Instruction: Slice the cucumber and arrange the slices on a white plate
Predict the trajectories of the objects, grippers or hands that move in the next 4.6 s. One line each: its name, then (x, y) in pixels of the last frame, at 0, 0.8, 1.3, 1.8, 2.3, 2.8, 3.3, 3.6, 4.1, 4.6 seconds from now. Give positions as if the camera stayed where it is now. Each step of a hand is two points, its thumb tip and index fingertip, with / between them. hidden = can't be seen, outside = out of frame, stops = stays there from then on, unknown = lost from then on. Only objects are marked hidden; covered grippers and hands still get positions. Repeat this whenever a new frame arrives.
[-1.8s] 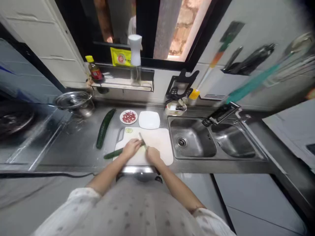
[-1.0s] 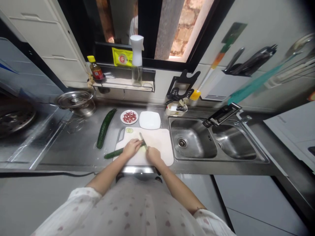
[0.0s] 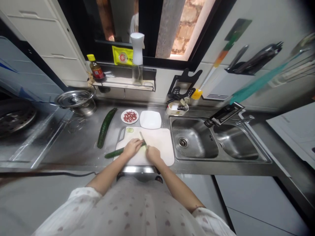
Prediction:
kitchen knife with black handle: (144, 142) (144, 141) (146, 144) (145, 145) (143, 140) (147, 148) (149, 152) (150, 154) (150, 156) (152, 152)
right hand: (148, 149)/(148, 149) (148, 148)/(147, 148) (150, 153)/(149, 152) (151, 153)/(149, 153) (148, 147)/(146, 146) (152, 157)/(151, 157) (153, 160)/(152, 159) (155, 164)/(154, 163) (156, 166)/(155, 166) (157, 160)/(157, 161)

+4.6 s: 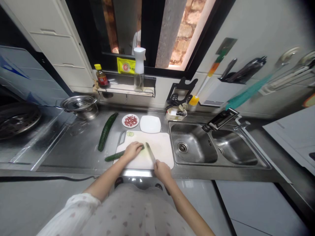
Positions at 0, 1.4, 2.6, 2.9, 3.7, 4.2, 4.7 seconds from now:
kitchen knife with black handle: (152, 155) (153, 155) (156, 154) (156, 154) (156, 152) (155, 147) (152, 141)
thin cucumber slice: (148, 145) (145, 145) (131, 132) (133, 133) stops
left hand: (141, 147)/(144, 145) (148, 146)/(148, 147) (133, 132)/(133, 131) (132, 133)/(132, 133) (130, 133)/(130, 133) (137, 143)/(137, 143) (139, 147)/(140, 146)
right hand: (156, 163)/(156, 165) (159, 160)/(157, 153) (165, 161)/(163, 154) (165, 162)/(163, 154) (164, 160)/(163, 153) (161, 154)/(160, 153) (154, 149)/(153, 151)

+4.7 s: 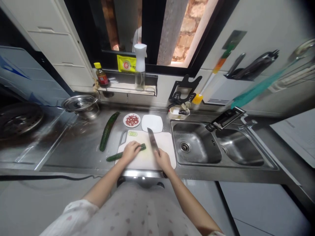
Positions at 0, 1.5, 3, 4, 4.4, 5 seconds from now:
kitchen knife with black handle: (154, 142) (147, 143) (148, 150) stops
right hand: (156, 150)/(155, 151) (151, 152)/(150, 151) (153, 158)/(152, 158) (153, 158)/(151, 157) stops

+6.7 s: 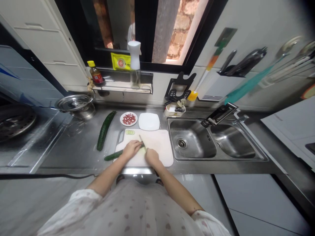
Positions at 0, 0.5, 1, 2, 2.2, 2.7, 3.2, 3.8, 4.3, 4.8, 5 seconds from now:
kitchen knife with black handle: (144, 144) (146, 149) (145, 147) (145, 147) (144, 144) (144, 145) (146, 149) (144, 147) (148, 155) (150, 158) (154, 154)
right hand: (149, 153)/(147, 152) (151, 157)/(149, 157) (149, 155)/(148, 154) (149, 156)/(148, 156) (148, 153)/(147, 152) (149, 155)/(148, 154) (151, 159)/(150, 158) (150, 156)/(148, 155) (154, 165)/(152, 164) (157, 169)/(155, 168) (160, 164)/(159, 164)

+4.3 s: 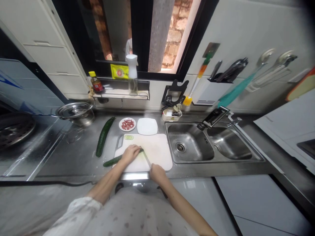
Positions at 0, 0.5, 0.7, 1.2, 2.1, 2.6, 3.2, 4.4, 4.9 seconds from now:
kitchen knife with black handle: (147, 159) (149, 162) (153, 158) (154, 154) (155, 157) (155, 158) (157, 153) stops
thin cucumber slice: hidden hidden (146, 149) (145, 148) (146, 150) (147, 151) (134, 140) (133, 137) (133, 137)
left hand: (139, 150)/(142, 148) (139, 149)/(142, 148) (139, 149)/(141, 147) (137, 146)/(138, 144) (148, 151)/(148, 150) (146, 152)/(148, 150) (132, 140)/(132, 138) stops
right hand: (154, 169)/(152, 169) (156, 173)/(155, 173) (159, 168)/(158, 168) (161, 162)/(160, 158) (163, 162)/(161, 155) (162, 163)/(161, 156) (163, 161)/(163, 160) (162, 160)/(160, 160) (162, 161)/(160, 161)

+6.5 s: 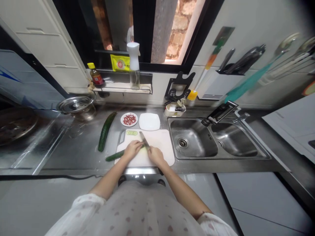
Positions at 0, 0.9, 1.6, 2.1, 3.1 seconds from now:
kitchen knife with black handle: (145, 142) (144, 140) (147, 149) (145, 143) (144, 143)
right hand: (150, 149)/(149, 150) (148, 149)/(148, 148) (153, 158)/(151, 157) (150, 152)/(148, 151) (150, 153)/(148, 152)

